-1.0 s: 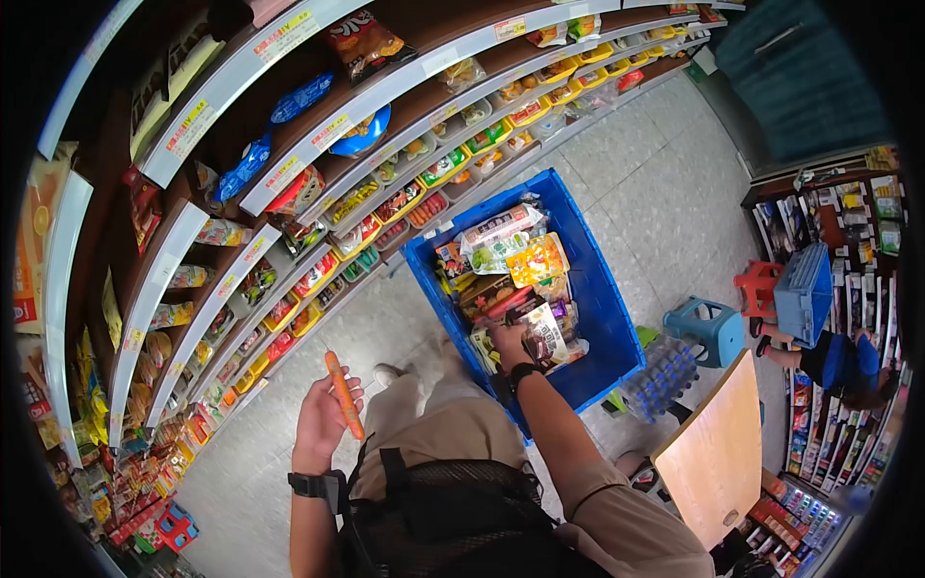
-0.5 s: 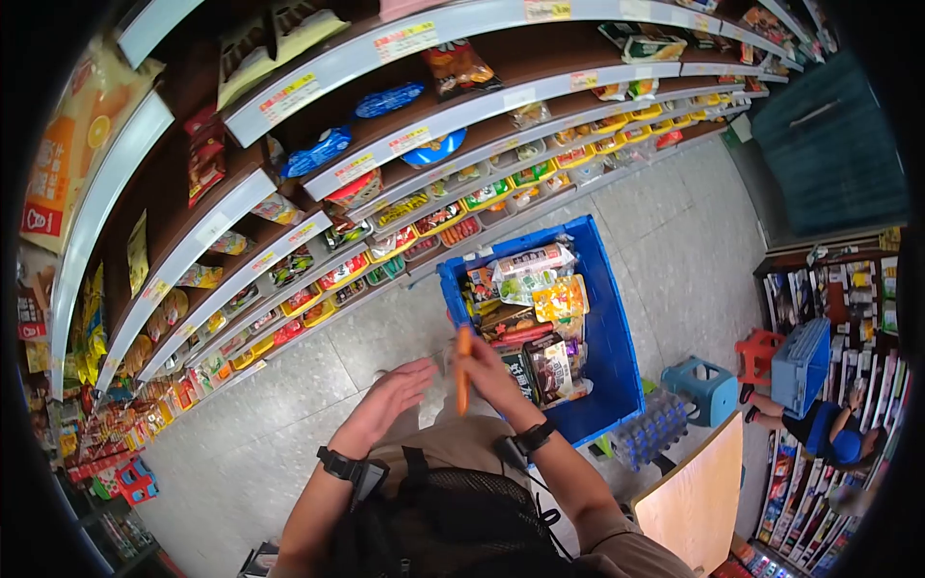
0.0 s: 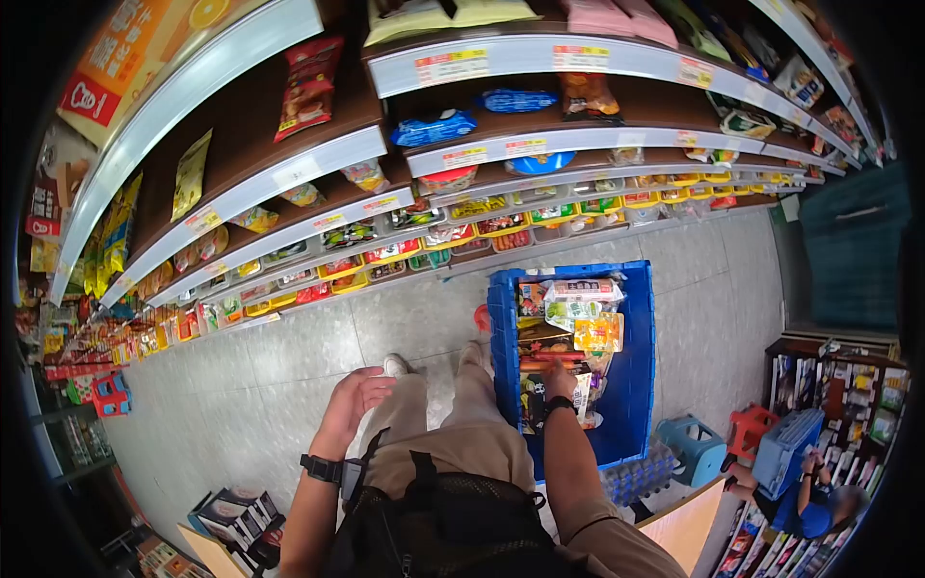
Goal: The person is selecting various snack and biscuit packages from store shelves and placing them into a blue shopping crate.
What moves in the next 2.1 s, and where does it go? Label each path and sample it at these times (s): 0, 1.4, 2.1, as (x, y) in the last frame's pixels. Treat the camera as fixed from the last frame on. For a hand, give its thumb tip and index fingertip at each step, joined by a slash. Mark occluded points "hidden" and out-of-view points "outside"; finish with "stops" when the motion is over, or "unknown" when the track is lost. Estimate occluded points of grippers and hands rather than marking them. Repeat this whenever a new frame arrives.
left hand: (364, 373)/(382, 371) (356, 437)/(361, 436) (344, 454)/(348, 451)
right hand: (555, 358)/(554, 365) (461, 237)/(471, 215) (475, 241)/(477, 233)

